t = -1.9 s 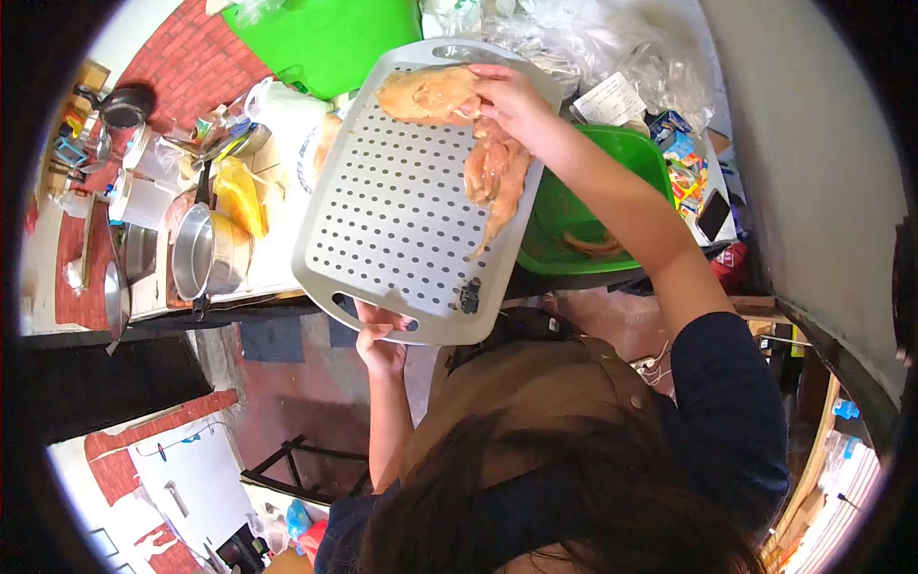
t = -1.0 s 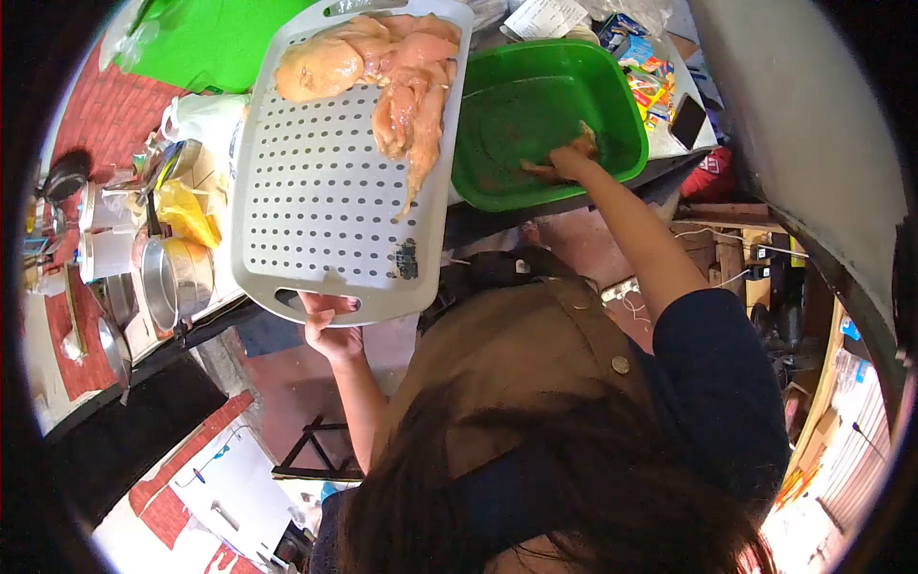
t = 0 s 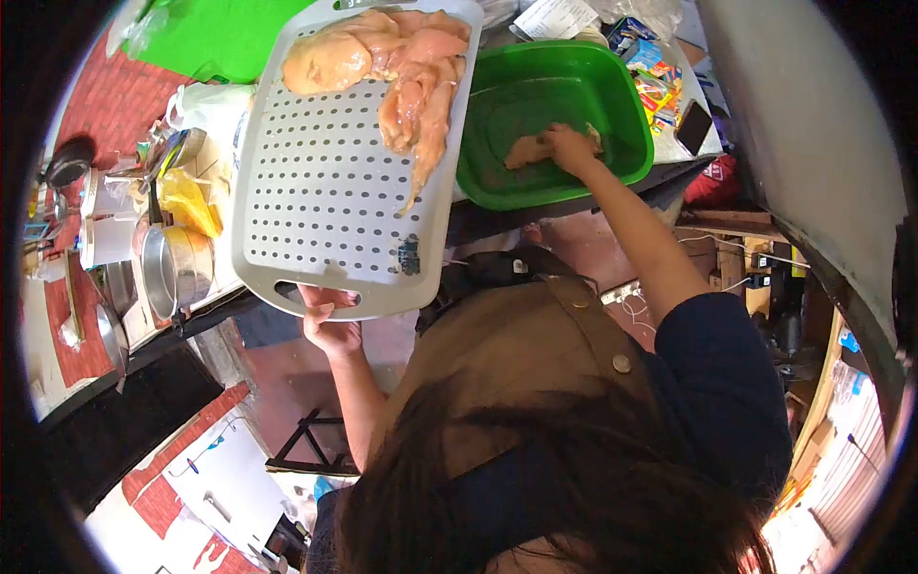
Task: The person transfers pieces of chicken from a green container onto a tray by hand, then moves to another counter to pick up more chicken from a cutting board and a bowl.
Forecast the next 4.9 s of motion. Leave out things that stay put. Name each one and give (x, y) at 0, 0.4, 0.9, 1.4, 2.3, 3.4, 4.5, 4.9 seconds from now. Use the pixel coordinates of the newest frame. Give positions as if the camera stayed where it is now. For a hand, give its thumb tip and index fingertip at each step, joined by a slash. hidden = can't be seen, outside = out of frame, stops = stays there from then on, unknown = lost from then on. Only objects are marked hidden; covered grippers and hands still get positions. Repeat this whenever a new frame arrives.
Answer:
gray perforated tray: (356, 155) (354, 157) (355, 156) (355, 160) (347, 152) (335, 159) (351, 156) (353, 176)
large raw chicken fillet: (528, 151) (513, 155) (500, 170) (500, 163) (512, 154) (363, 88) (386, 121) (382, 119)
small raw chicken fillet: (594, 138) (594, 138) (594, 138) (594, 138) (594, 138) (594, 138) (581, 149) (555, 159)
pile of raw chicken fillets: (394, 69) (394, 68) (394, 68) (394, 69) (389, 65) (340, 58) (393, 60) (426, 108)
right hand: (548, 148)/(545, 136) (516, 156)/(519, 148) (492, 159)/(490, 168) (500, 154)/(509, 158) (512, 152)/(507, 145) (335, 72)/(347, 81) (578, 147)/(581, 143) (553, 152)/(554, 144)

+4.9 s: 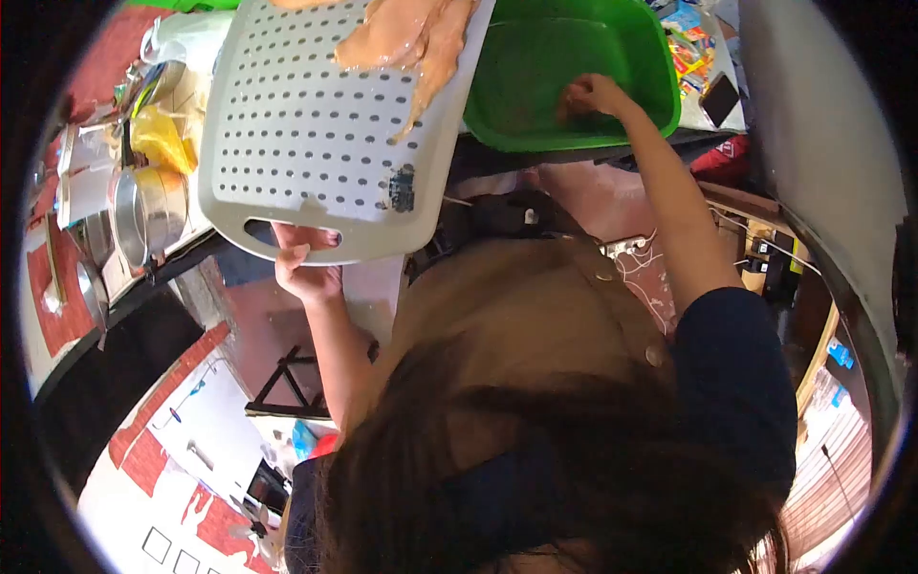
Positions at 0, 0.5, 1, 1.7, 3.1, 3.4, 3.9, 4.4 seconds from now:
small raw chicken fillet: (575, 100) (554, 84) (549, 91) (540, 103) (514, 102) (504, 111) (605, 108) (513, 101)
pile of raw chicken fillets: (438, 22) (438, 28) (440, 25) outside outside outside outside outside
right hand: (571, 93)/(573, 86) (559, 82)/(565, 75) (549, 81)/(548, 71) (551, 105)/(552, 91) (512, 103)/(509, 92) (505, 122)/(500, 106) (589, 108)/(599, 101) (528, 93)/(527, 79)

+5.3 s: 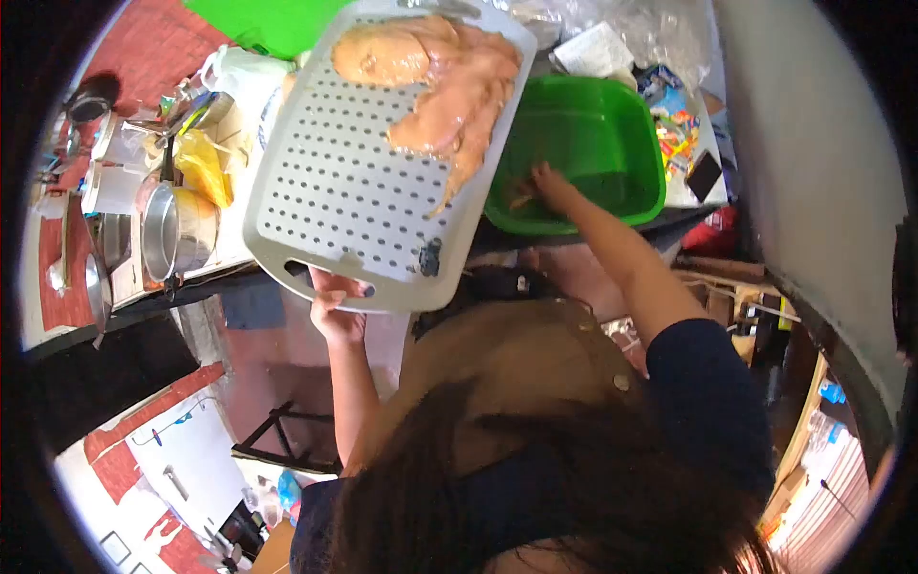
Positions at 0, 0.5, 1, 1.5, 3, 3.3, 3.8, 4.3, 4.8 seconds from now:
gray perforated tray: (387, 155) (386, 153) (384, 152) (374, 153) (366, 163) (355, 168) (285, 190) (258, 166) (275, 171)
large raw chicken fillet: (430, 123) (431, 123) (429, 123) (428, 120) (425, 118) (419, 129) (332, 143) (299, 167) (305, 197)
small raw chicken fillet: (525, 192) (540, 179) (564, 147) (520, 33) (448, 72) hidden hidden hidden hidden
pile of raw chicken fillets: (445, 69) (444, 65) (443, 64) (433, 59) (400, 66) (384, 75) (301, 80) (281, 102) (289, 129)
left hand: (335, 295)/(323, 239) (336, 296)/(323, 237) (335, 295)/(322, 236) (339, 299)/(319, 238) (329, 299)/(312, 228) (294, 305)/(289, 222) (225, 320)/(221, 241) (138, 273)/(137, 264) (177, 261)/(186, 252)
right hand: (537, 188)/(530, 172) (543, 168)/(538, 172) (575, 133)/(563, 131) (520, 13)/(509, 13) (529, 101)/(509, 99) (524, 120)/(519, 105) (478, 131)/(456, 86) (328, 247)/(330, 181) (328, 302)/(339, 229)

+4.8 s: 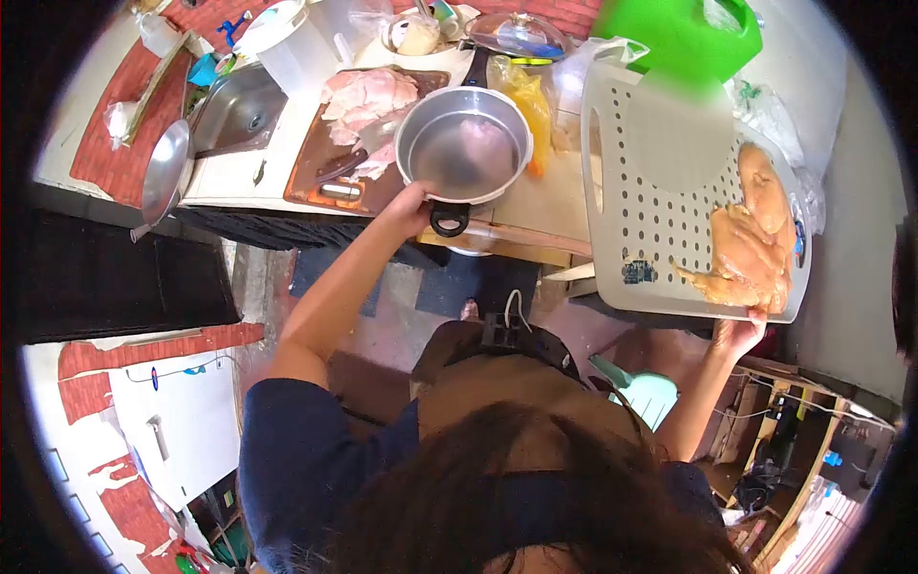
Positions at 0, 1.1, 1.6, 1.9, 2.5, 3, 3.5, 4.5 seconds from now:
gray perforated tray: (691, 201) (679, 195) (681, 195) (691, 199) (681, 225) (662, 238) (660, 236) (668, 223)
large raw chicken fillet: (740, 245) (730, 231) (728, 236) (731, 244) (719, 262) (692, 270) (697, 261) (702, 255)
pile of raw chicken fillets: (766, 210) (750, 189) (751, 198) (763, 217) (755, 250) (725, 262) (722, 251) (724, 237)
metal pot with black handles: (463, 146) (429, 195) (291, 179) (262, 164) (278, 146) (270, 149) stops
left hand: (441, 190)/(447, 186) (407, 262)/(413, 253) (265, 247)/(281, 236) (226, 209)/(241, 203) (255, 150)/(267, 151) (490, 141)/(494, 140) (550, 172)/(561, 194) (560, 190)/(565, 199)
right hand: (750, 317)/(761, 278) (752, 298)/(756, 259) (745, 304)/(749, 265) (737, 321)/(746, 282) (724, 330)/(734, 306) (703, 327)/(703, 298) (695, 326)/(687, 299) (733, 312)/(720, 290)

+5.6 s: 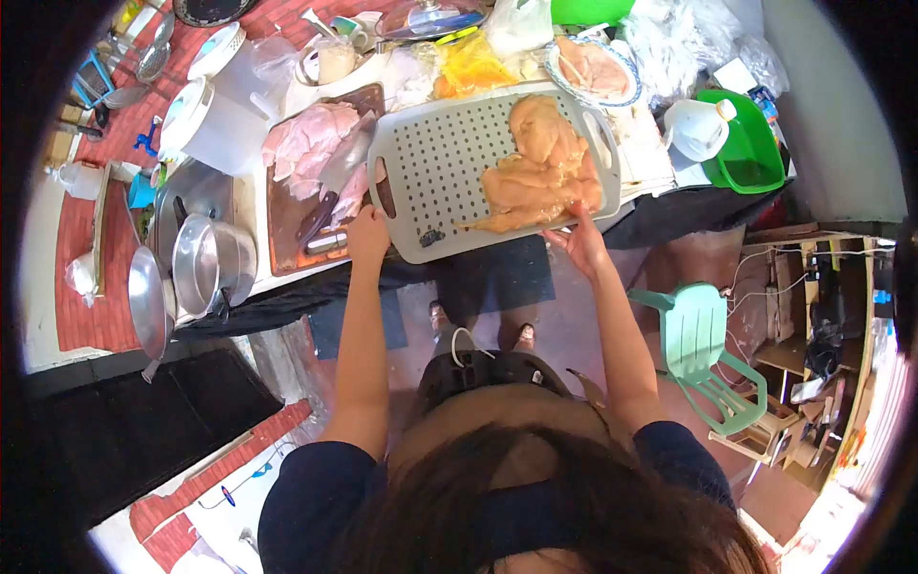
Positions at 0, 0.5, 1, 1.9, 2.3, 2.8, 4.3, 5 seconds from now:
handful of pink chicken slices: (311, 143) (311, 143) (311, 143) (338, 146) (333, 140) (322, 140) (610, 80) (597, 64)
left hand: (379, 211)/(376, 217) (380, 204)/(374, 210) (313, 235)/(295, 228) (265, 148)/(257, 144) (280, 148)/(270, 136) (286, 148)/(279, 136) (602, 59)/(600, 47) (319, 142)/(310, 138)
right hand: (582, 203)/(562, 201) (580, 204)/(563, 205) (541, 200)/(543, 195) (299, 120)/(336, 107) (290, 145)/(296, 124) (283, 133)/(288, 120) (616, 51)/(608, 41) (605, 58)/(613, 42)

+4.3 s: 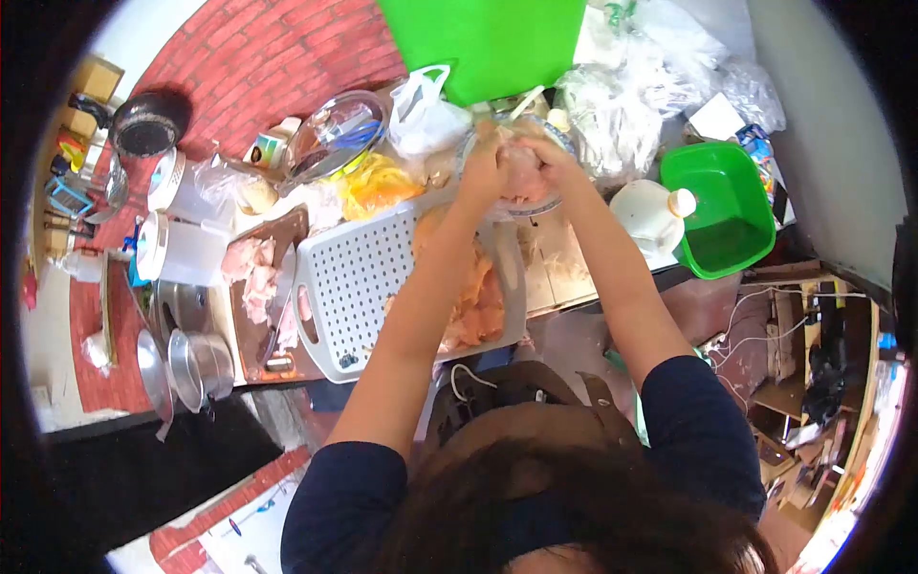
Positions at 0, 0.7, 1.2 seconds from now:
handful of pink chicken slices: (521, 172) (492, 163) (503, 183)
left hand: (501, 154)/(501, 136) (256, 279)/(250, 273) (338, 260)/(320, 241)
right hand: (514, 141)/(509, 127) (500, 155)/(511, 129) (595, 311)/(591, 295)

